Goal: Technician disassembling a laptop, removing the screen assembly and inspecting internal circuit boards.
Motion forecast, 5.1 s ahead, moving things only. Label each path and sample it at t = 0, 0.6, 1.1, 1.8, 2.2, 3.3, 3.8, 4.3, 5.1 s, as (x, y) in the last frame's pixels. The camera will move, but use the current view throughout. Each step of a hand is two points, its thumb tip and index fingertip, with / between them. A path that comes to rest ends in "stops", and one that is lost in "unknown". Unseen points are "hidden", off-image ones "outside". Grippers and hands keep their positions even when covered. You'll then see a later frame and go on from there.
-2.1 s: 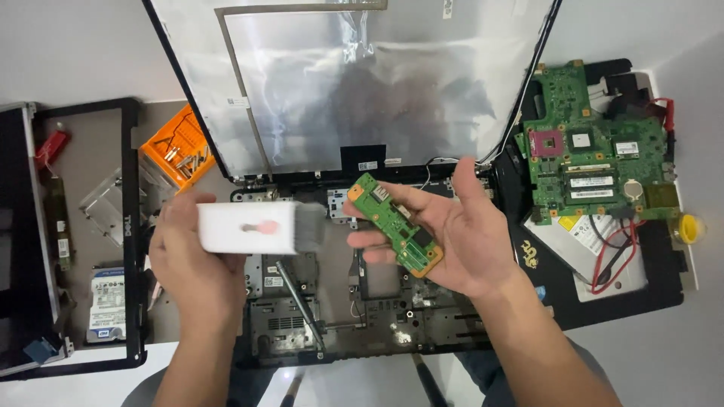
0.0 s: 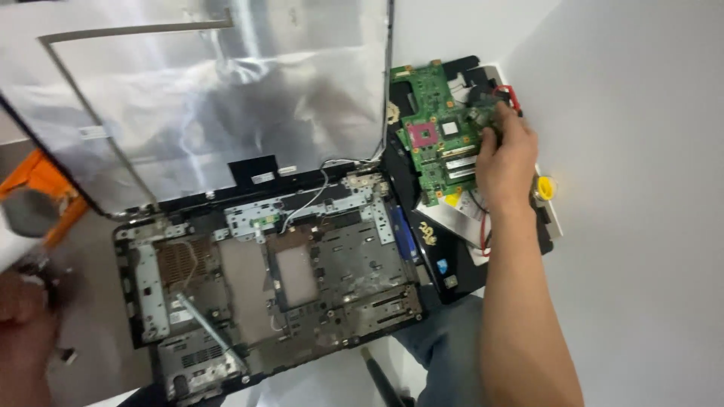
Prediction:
white cleaning brush with pink slider: (20, 226) outside (64, 244) (162, 234) (156, 227) (111, 249) (116, 248) (120, 251) (121, 251)
left hand: outside outside (61, 245)/(32, 216) (187, 240)/(141, 208) (186, 235)/(145, 206) (103, 225)/(85, 223) (108, 224)/(92, 222) (111, 230)/(92, 225) (114, 228)/(98, 228)
right hand: (488, 134)/(498, 105) (360, 175)/(358, 161) (272, 226)/(261, 218) (262, 226)/(278, 232) (265, 216)/(286, 233) (250, 226)/(245, 220) (250, 224)/(246, 220) (247, 227)/(246, 220) (245, 227)/(242, 220)

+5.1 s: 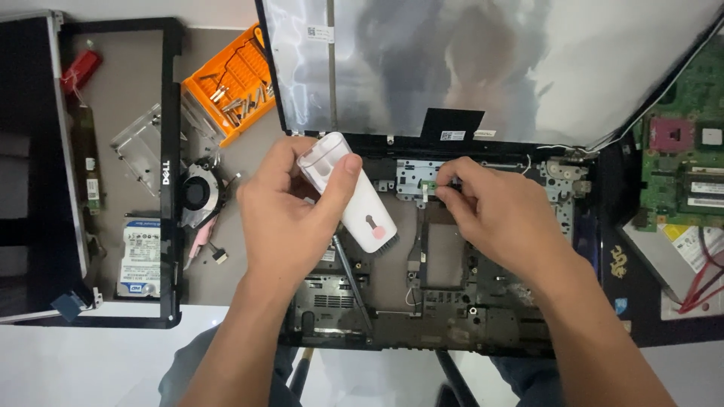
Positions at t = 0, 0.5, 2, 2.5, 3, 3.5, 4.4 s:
white cleaning brush with pink slider: (348, 193) (336, 189) outside outside outside (691, 183) (689, 233)
left hand: (351, 165)/(332, 157) (330, 167)/(310, 149) unknown
right hand: (447, 197)/(446, 187) (454, 201)/(455, 185) outside (710, 165)/(710, 137) (715, 160)/(679, 155) outside/(716, 143) outside

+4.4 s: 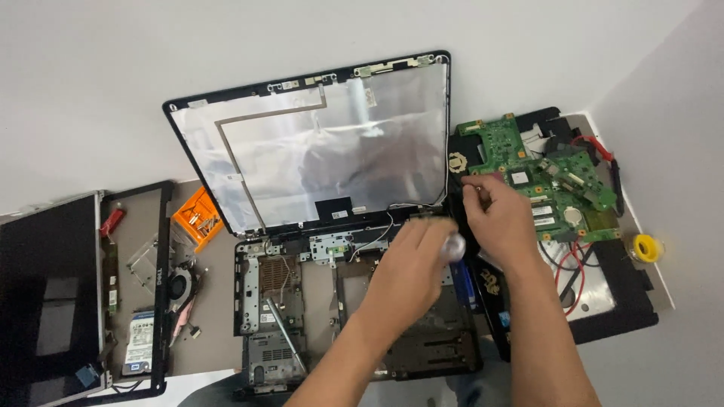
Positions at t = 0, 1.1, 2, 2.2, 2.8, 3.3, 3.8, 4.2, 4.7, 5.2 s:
white cleaning brush with pink slider: (451, 245) (377, 284) (175, 272) (217, 268) (220, 279) stops
slim grey metal screwdriver: (286, 336) (286, 336) (286, 336) (278, 324) (280, 341) (196, 312) (214, 301) (228, 293) stops
left hand: (445, 249)/(456, 223) (391, 297)/(374, 271) (121, 300)/(133, 307) (165, 300)/(164, 312) (232, 370)/(241, 346) (184, 346)/(183, 348) (217, 330)/(207, 334) (233, 318)/(219, 324) (226, 311)/(204, 331) (243, 302)/(223, 323)
right hand: (472, 188)/(466, 185) (468, 195)/(468, 184) (253, 361)/(280, 353) (260, 357)/(278, 356) (289, 339)/(304, 352) (416, 267)/(425, 275) (515, 222)/(515, 239) (591, 236)/(578, 253) (642, 256)/(626, 273) (659, 243)/(620, 258)

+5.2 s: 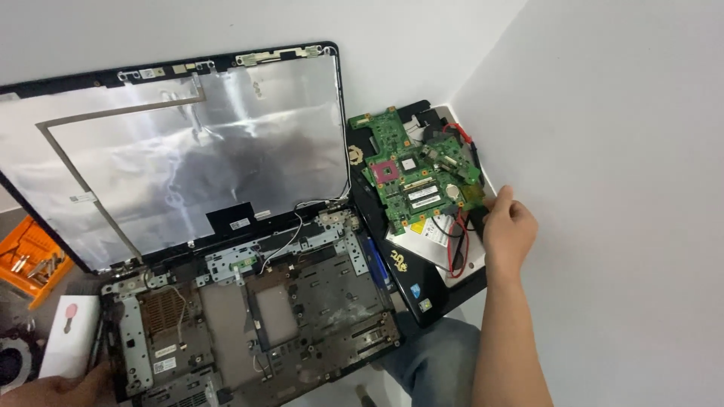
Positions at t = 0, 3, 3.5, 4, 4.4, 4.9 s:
open laptop chassis with foil-lined lid: (235, 239) (235, 239) (232, 247) (219, 248) (227, 244) (225, 245)
left hand: (101, 366)/(72, 406) (146, 318)/(90, 265) outside outside outside outside
right hand: (510, 192)/(487, 209) (402, 360)/(397, 356) (332, 362)/(308, 377) (329, 356)/(310, 372) (328, 355)/(307, 367) outside

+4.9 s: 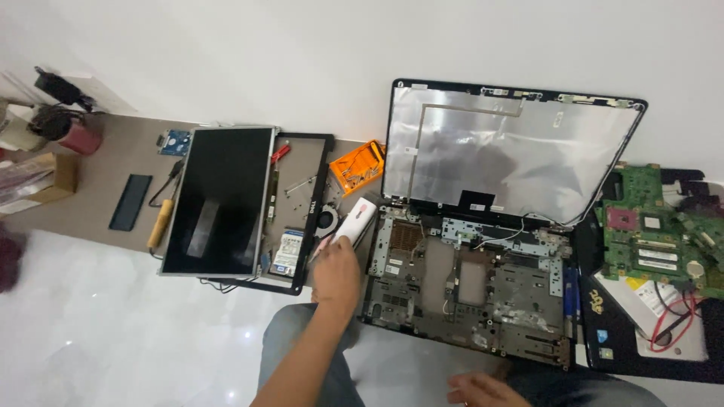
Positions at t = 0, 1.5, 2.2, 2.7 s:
blue-handled tool: (570, 294) (575, 307) (650, 328) (443, 228)
left hand: (341, 253)/(341, 248) (389, 263)/(385, 247) (468, 317)/(480, 294) (448, 234)/(456, 193)
right hand: (466, 381)/(453, 382) (591, 322)/(596, 328) (683, 345)/(694, 349) (506, 261)/(507, 245)

